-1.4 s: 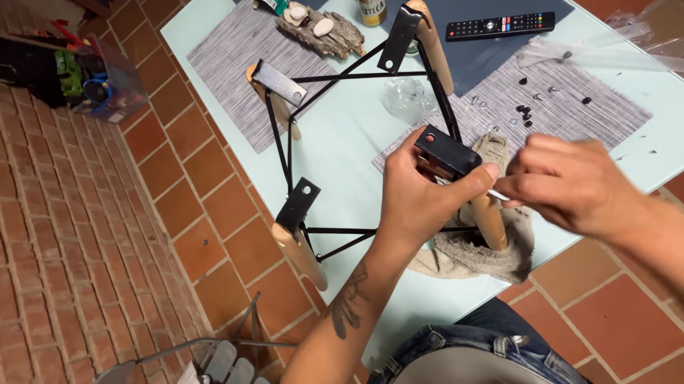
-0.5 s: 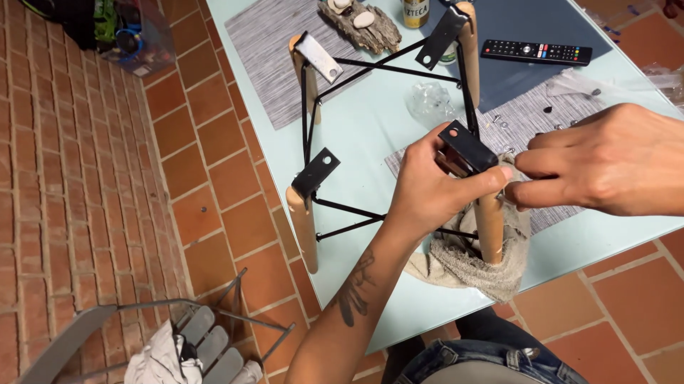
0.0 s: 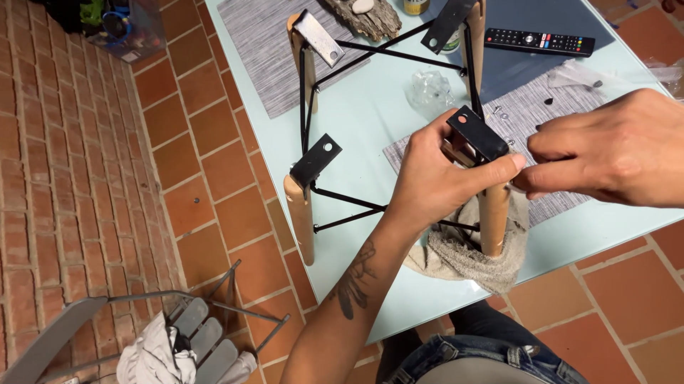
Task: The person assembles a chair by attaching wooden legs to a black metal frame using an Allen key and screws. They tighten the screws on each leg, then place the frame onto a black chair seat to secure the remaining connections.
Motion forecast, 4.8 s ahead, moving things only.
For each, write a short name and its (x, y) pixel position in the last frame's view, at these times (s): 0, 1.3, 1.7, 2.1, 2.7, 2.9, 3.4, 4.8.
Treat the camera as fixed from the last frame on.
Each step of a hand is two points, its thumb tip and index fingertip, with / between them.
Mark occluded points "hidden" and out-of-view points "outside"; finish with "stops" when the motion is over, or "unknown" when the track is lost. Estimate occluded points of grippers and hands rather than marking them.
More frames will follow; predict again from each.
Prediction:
left hand: (520, 159)/(487, 150) (534, 167)/(498, 157) (537, 167)/(498, 156) (534, 169)/(497, 157) (534, 169)/(501, 158) (538, 170)/(506, 153) (532, 171)/(495, 160) (545, 178)/(512, 145)
right hand: (540, 175)/(524, 177) (550, 200)/(536, 186) (551, 202)/(537, 193) (552, 194)/(537, 190) (561, 203)/(538, 193) (554, 207)/(539, 196) (543, 200)/(547, 197) (560, 206)/(541, 194)

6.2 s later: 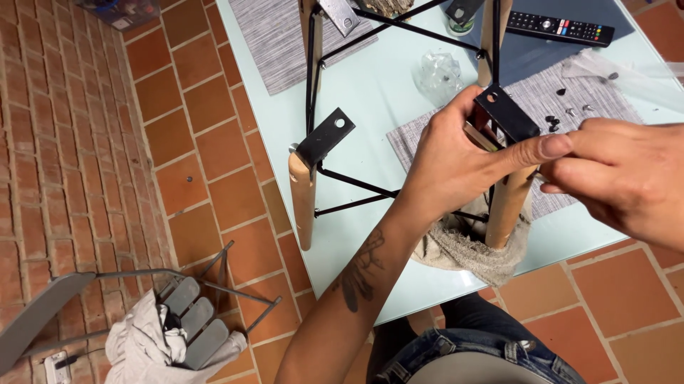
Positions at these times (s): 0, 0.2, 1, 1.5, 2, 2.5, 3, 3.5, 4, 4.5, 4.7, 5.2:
black metal chair frame with wooden legs: (395, 113) (396, 112) (400, 111) (395, 108) (400, 91) (396, 87) (394, 89) (394, 90) (394, 91) (396, 87) (400, 83) (397, 90)
silver Allen key: (540, 177) (553, 177) (619, 180) (678, 181) outside outside outside outside hidden hidden outside outside
left hand: (558, 145)/(508, 125) (562, 146)/(506, 128) (561, 138)/(509, 124) (494, 124)/(460, 122) (482, 109)/(452, 111) (480, 109)/(451, 108) stops
right hand: (540, 171)/(566, 182) (541, 164)/(567, 178) (601, 156)/(570, 178) (676, 185)/(616, 165) outside outside outside outside outside outside outside outside

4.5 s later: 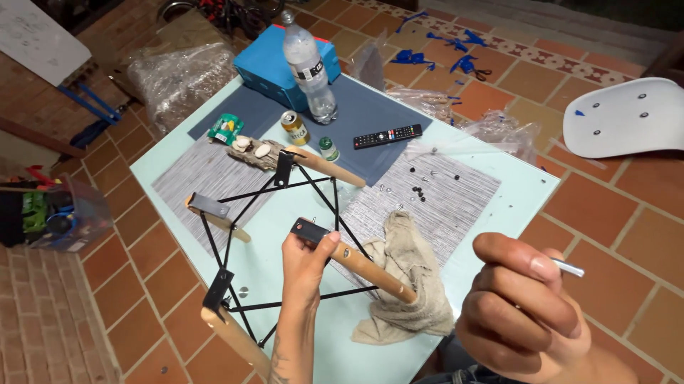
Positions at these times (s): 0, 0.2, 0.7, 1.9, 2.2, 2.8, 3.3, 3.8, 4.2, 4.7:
black metal chair frame with wooden legs: (273, 243) (273, 241) (275, 244) (265, 253) (262, 254) (263, 253) (261, 251) (268, 243) (268, 242) (252, 236)
silver Allen key: (565, 268) (555, 256) (530, 243) (336, 268) (326, 274) (342, 252) (362, 235) (363, 232) hidden hidden
beige cloth rag: (410, 289) (410, 289) (410, 289) (410, 289) (410, 289) (410, 289) (410, 289) (417, 278) (363, 285) (346, 288)
left hand: (337, 233)/(317, 241) (337, 233)/(317, 239) (337, 232)/(318, 236) (337, 234)/(317, 238) (332, 236)/(313, 240) (334, 235)/(317, 238) (336, 232)/(320, 234) (343, 225)/(327, 228) (343, 222)/(329, 225) (324, 221)/(311, 226)
right hand: (550, 249)/(546, 272) (550, 262)/(539, 264) (532, 246)/(518, 248) (353, 269)/(358, 265) (348, 265)/(343, 265) (354, 264)/(349, 248) (365, 251)/(360, 217) (458, 233)/(453, 244) (354, 256)/(364, 217) (346, 277)/(365, 221)

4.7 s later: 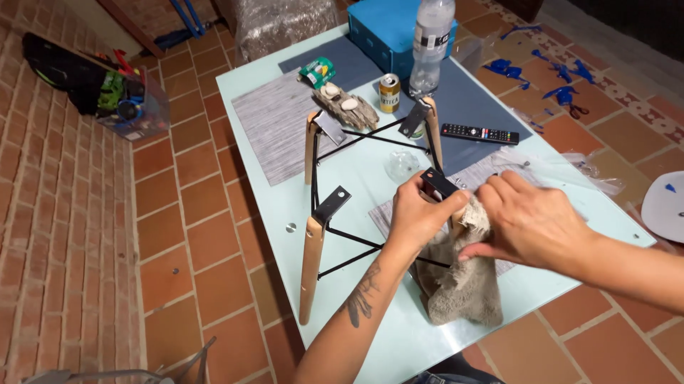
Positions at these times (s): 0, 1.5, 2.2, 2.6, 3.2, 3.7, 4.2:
black metal chair frame with wooden legs: (376, 187) (399, 203) (411, 196) (405, 198) (405, 194) (405, 190) (409, 199)
beige cloth rag: (465, 269) (481, 288) (501, 291) (495, 286) (492, 282) (495, 284) (491, 289)
left hand: (465, 194)/(442, 196) (500, 184)/(486, 203) (494, 205)/(493, 209) (491, 198)/(479, 214) (491, 193)/(488, 212) (492, 190)/(498, 207) (483, 192)/(475, 195)
right hand: (457, 258)/(498, 209) (481, 230)/(533, 220) (494, 236)/(537, 212) (493, 234)/(569, 237) (498, 233)/(554, 237) (502, 234)/(540, 242) (498, 234)/(546, 233)

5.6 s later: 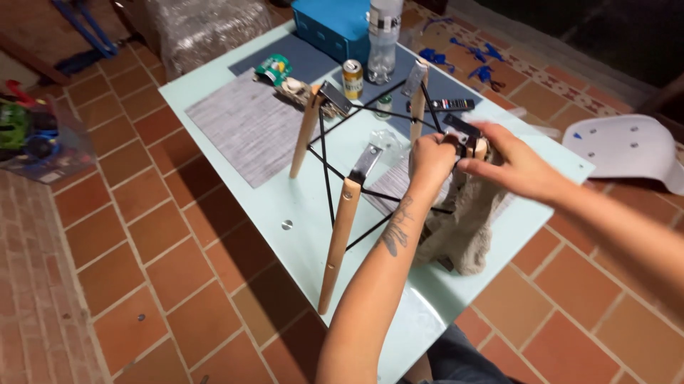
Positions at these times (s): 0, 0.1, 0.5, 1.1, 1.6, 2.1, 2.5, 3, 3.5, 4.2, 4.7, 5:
silver Allen key: hidden hidden hidden hidden (487, 149) (496, 149) (501, 150) (498, 156) (491, 165) (499, 159) (503, 167) (497, 165)
beige cloth rag: (465, 219) (466, 221) (465, 220) (469, 221) (481, 215) (486, 219) (490, 213) (473, 224) (479, 227) (480, 223) (481, 231) (478, 229)
left hand: (455, 140)/(454, 147) (454, 143)/(453, 147) (451, 142)/(458, 145) (448, 145)/(458, 148) (438, 142)/(453, 141) (446, 140)/(454, 140) (450, 131)/(465, 141) (451, 140)/(459, 142) (464, 140)/(454, 147) (461, 124)/(469, 131) (468, 114)/(473, 147) (462, 113)/(472, 143)
right hand: (455, 164)/(463, 123) (447, 153)/(458, 124) (448, 146)/(453, 119) (459, 182)/(490, 151) (462, 157)/(512, 165) (455, 178)/(494, 165) (468, 175)/(500, 161) (470, 176)/(506, 157) (463, 181)/(495, 178) (464, 177)/(498, 172) (471, 181)/(519, 182) (464, 177)/(510, 183)

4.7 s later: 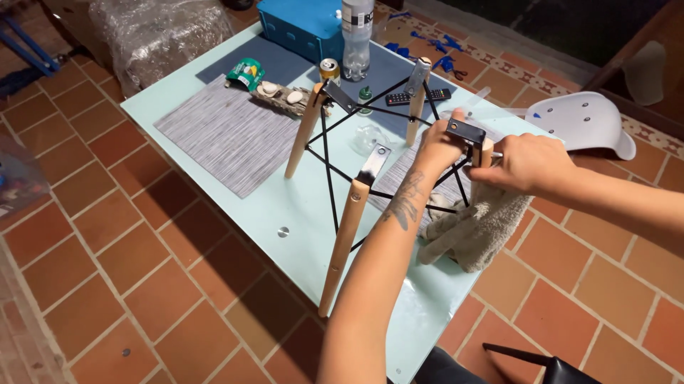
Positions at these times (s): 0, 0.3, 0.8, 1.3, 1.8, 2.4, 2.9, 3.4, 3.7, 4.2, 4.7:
black metal chair frame with wooden legs: (379, 155) (378, 154) (378, 153) (382, 153) (379, 151) (387, 158) (387, 148) (393, 161) (389, 156) (400, 150) (406, 147)
silver Allen key: (497, 156) (492, 155) (495, 152) (503, 153) (501, 151) (505, 157) (514, 148) (515, 164) (518, 161) (544, 158) (548, 155)
beige cloth rag: (481, 223) (479, 222) (480, 221) (483, 223) (482, 222) (493, 226) (500, 213) (487, 233) (494, 232) (529, 223) (522, 230)
left hand: (459, 105)/(463, 137) (453, 104)/(465, 134) (451, 136)/(458, 116) (444, 134)/(457, 122) (448, 145)/(457, 113) (474, 116)/(472, 145) (479, 108)/(486, 128) (476, 121)/(480, 141) (477, 115)/(473, 151) (490, 133)/(487, 148) (498, 100)/(495, 146)
right hand: (467, 174)/(513, 170) (461, 171)/(506, 172) (464, 169)/(512, 169) (473, 171)/(506, 179) (471, 170)/(512, 173) (471, 173)/(517, 176) (465, 183)/(506, 180) (475, 179)/(508, 185) (482, 175)/(517, 192) (505, 177)/(517, 190) (513, 178)/(549, 192)

